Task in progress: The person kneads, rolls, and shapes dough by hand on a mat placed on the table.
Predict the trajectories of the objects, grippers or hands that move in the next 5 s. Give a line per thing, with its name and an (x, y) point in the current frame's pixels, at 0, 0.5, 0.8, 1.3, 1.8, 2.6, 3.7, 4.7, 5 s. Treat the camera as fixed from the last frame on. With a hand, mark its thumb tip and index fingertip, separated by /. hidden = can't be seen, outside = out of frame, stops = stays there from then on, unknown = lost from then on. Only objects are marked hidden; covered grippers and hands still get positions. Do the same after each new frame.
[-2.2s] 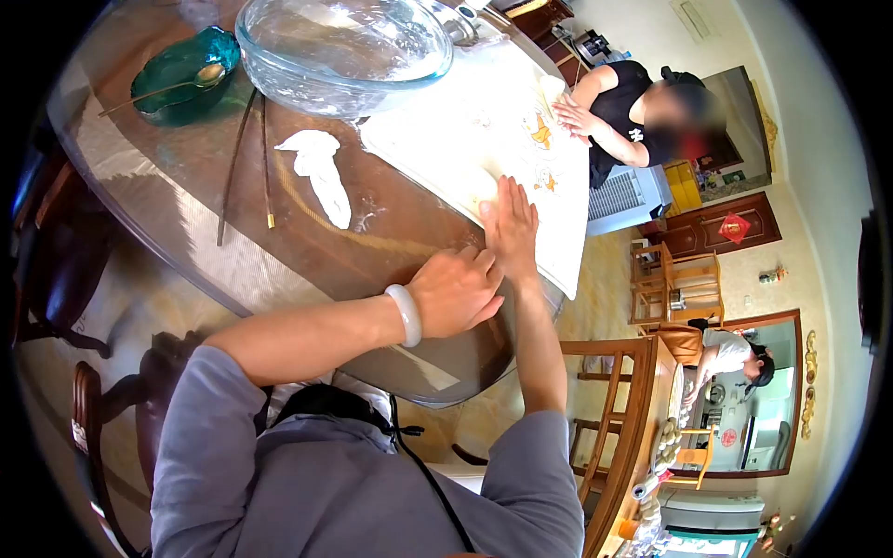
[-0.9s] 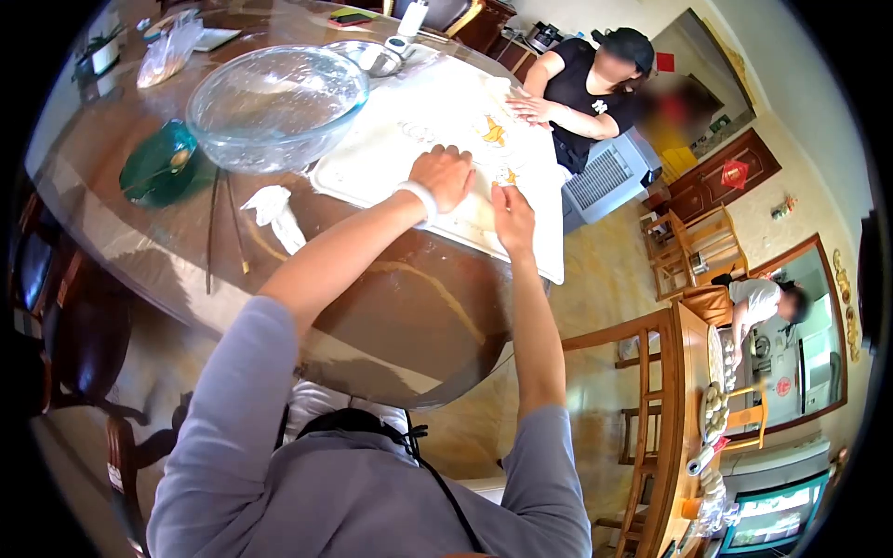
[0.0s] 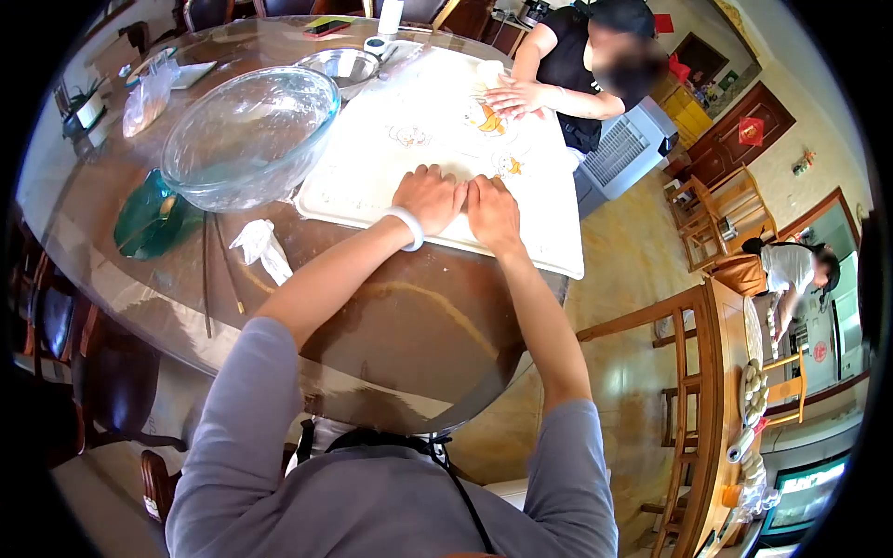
piece of white dough: (460, 184) (471, 181) (481, 212) (464, 214) (487, 235) (496, 220) (502, 241) (489, 227) (494, 239)
left hand: (464, 184)/(443, 187) (466, 175)/(444, 182) (468, 219)/(461, 194) (479, 199)/(464, 195) (495, 272)/(491, 256) (509, 242)/(498, 222) (504, 254)/(490, 232) (477, 248)/(457, 227) (506, 244)/(487, 234)
right hand: (475, 182)/(479, 185) (486, 166)/(489, 170) (534, 181)/(524, 180) (513, 173)/(495, 180) (555, 184)/(530, 183) (557, 185)/(522, 175) (578, 202)/(543, 194) (546, 183)/(514, 185) (569, 196)/(529, 187)

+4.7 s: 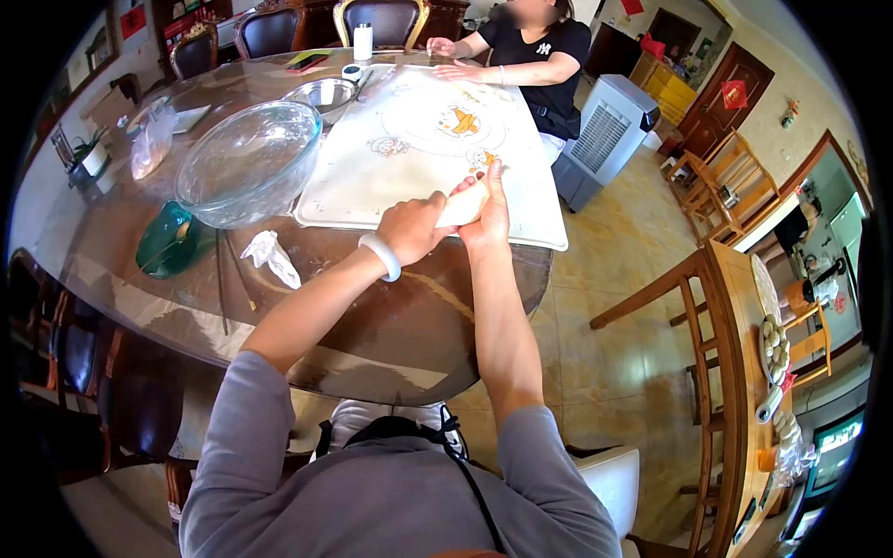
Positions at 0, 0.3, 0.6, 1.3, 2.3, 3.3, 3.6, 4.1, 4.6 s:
piece of white dough: (459, 208) (463, 216) (457, 201) (457, 215) (453, 217) (450, 180) (463, 174) (408, 205) (399, 194)
left hand: (451, 227)/(431, 212) (472, 217)/(459, 215) (453, 217)/(433, 200) (447, 241)/(435, 214) (455, 241)/(449, 232) (436, 194)/(429, 182) (459, 197)/(456, 180) (462, 233)/(465, 196) (453, 209)/(459, 175)
right hand: (503, 160)/(478, 169) (523, 166)/(488, 167) (490, 160)/(474, 168) (501, 163)/(488, 171) (525, 169)/(502, 176) (469, 174)/(481, 172) (466, 178)/(479, 166) (461, 178)/(475, 163) (455, 182)/(468, 163)

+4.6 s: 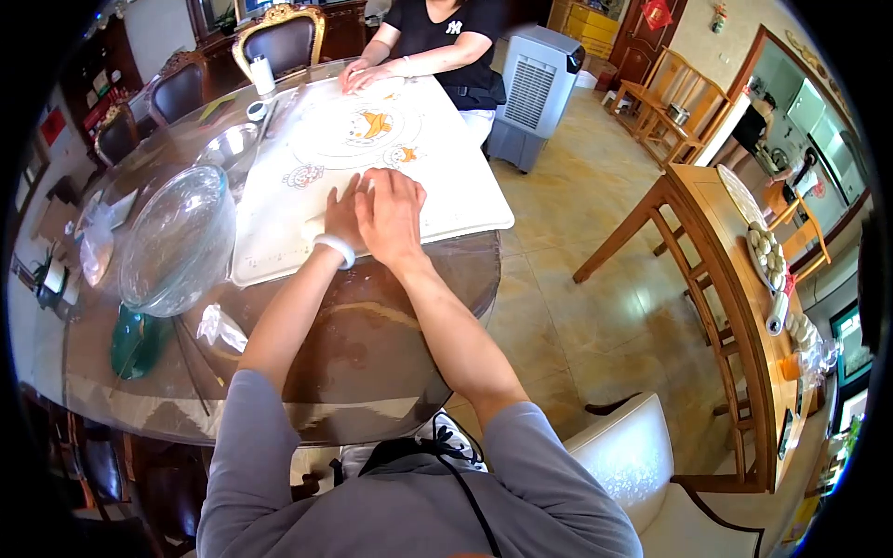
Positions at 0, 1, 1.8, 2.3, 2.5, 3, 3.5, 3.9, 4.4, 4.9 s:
piece of white dough: (321, 225) (320, 232) (327, 219) (360, 222) (353, 219) (351, 215) (351, 209) (361, 223) (360, 218) (371, 210)
left hand: (379, 221)/(376, 183) (385, 240)/(380, 199) (379, 212)/(373, 185) (352, 237)/(336, 215) (331, 211)/(321, 214) (333, 183)/(321, 200) (341, 172)/(325, 178) (352, 171)/(345, 184) (367, 161)/(354, 186) (367, 163)/(355, 180)
right hand: (364, 198)/(370, 174) (352, 205)/(357, 178) (384, 191)/(394, 173) (385, 200)/(394, 197) (381, 204)/(387, 195) (372, 212)/(378, 207) (371, 212)/(379, 206) (369, 216)/(381, 210) stops

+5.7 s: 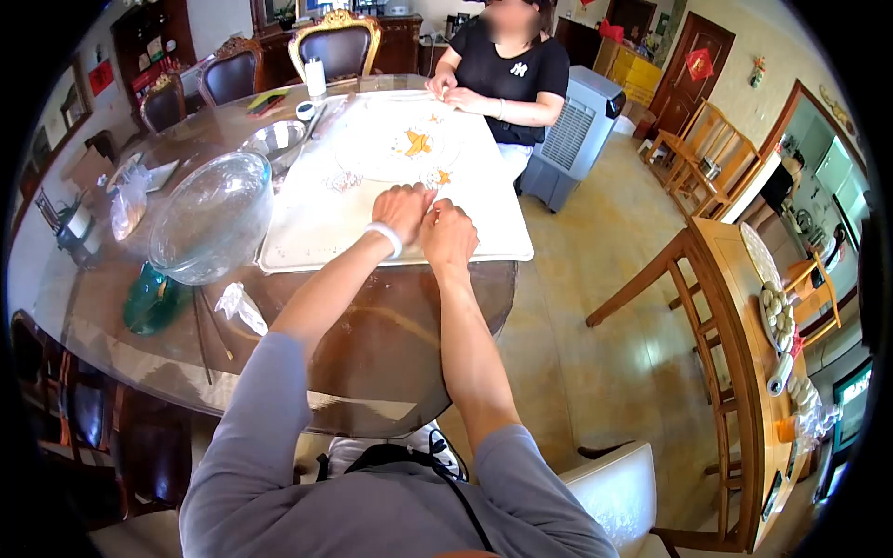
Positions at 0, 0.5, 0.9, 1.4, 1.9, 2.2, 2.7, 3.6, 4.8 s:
piece of white dough: (426, 216) (426, 216) (426, 216) (426, 217) (438, 221) hidden hidden hidden (378, 242)
left hand: (431, 192)/(416, 198) (426, 219)/(420, 217) (435, 213)/(426, 217) (422, 201)/(412, 208) (444, 204)/(420, 221) (433, 203)/(419, 212) (431, 223)/(418, 220) (412, 198)/(402, 196) (367, 234)/(368, 221)
right hand: (435, 213)/(437, 208) (443, 201)/(447, 192) (439, 199)/(442, 190) (447, 197)/(451, 186) (456, 193)/(456, 184) (447, 196)/(449, 188) (448, 198)/(449, 188) (436, 203)/(436, 195) (398, 196)/(400, 200)

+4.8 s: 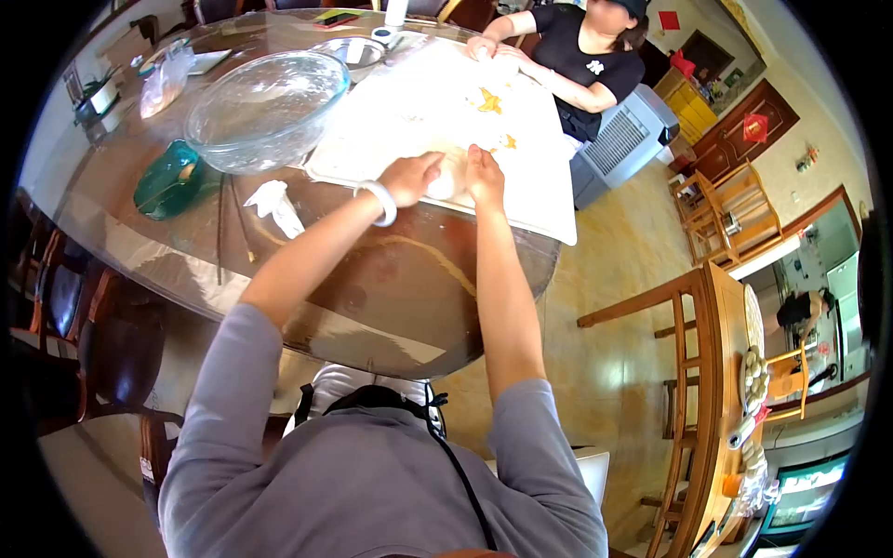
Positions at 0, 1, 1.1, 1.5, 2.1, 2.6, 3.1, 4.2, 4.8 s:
piece of white dough: (441, 183) (443, 161) (452, 154) (421, 168) (451, 155) (410, 163) (430, 157) (451, 164) (458, 163)
left hand: (437, 171)/(438, 159) (441, 232)/(434, 193) (442, 238)/(436, 199) (439, 248)/(433, 204) (436, 242)/(432, 204) (435, 243)/(433, 202) (417, 265)/(419, 220) (407, 243)/(409, 222) (392, 229)/(396, 224)
right hand: (476, 145)/(472, 150) (433, 125)/(447, 142) (442, 119)/(454, 143) (415, 133)/(433, 151) (451, 109)/(442, 128) (405, 124)/(419, 138) (419, 113)/(437, 132) (469, 116)/(458, 135) (478, 149)/(475, 147)

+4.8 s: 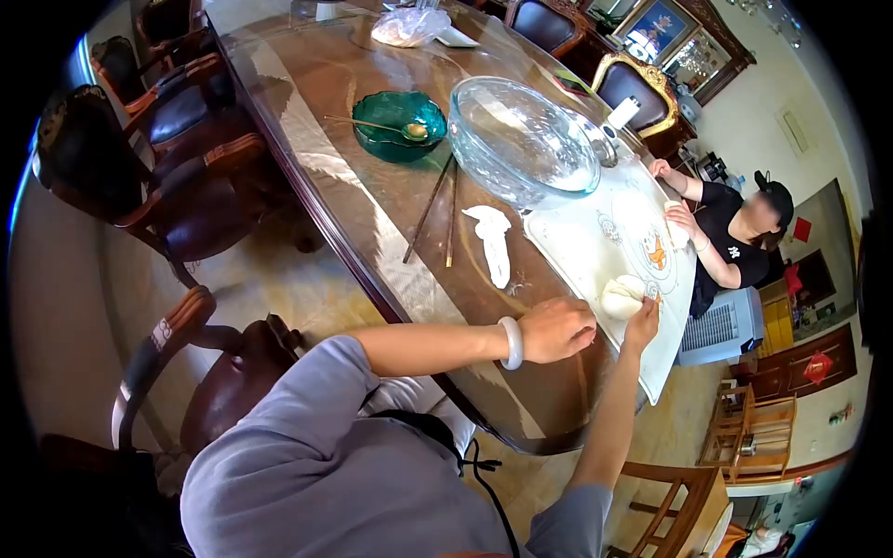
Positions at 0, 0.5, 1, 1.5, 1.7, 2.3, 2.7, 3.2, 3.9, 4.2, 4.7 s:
piece of white dough: (622, 296) (616, 286) (619, 273) (622, 294) (618, 290) (622, 290) (611, 268) (627, 287) (613, 272) (623, 283) (611, 278)
left hand: (589, 334)/(587, 329) (589, 355)/(591, 349) (589, 369)/(593, 365) (586, 360)/(587, 356) (585, 363)/(587, 360) (579, 359)/(580, 356) (578, 376)/(579, 372) (575, 360)/(578, 357) (574, 369)/(575, 365) (574, 364)/(573, 360) (568, 379)/(568, 372)
right hand: (645, 297)/(640, 292) (625, 273)/(623, 281) (625, 269)/(630, 273) (627, 275)/(629, 286) (626, 264)/(626, 277) (630, 273)/(628, 288) (619, 250)/(618, 266) (649, 263)/(633, 281) (624, 250)/(626, 265) (641, 269)/(636, 287) (621, 252)/(621, 267)

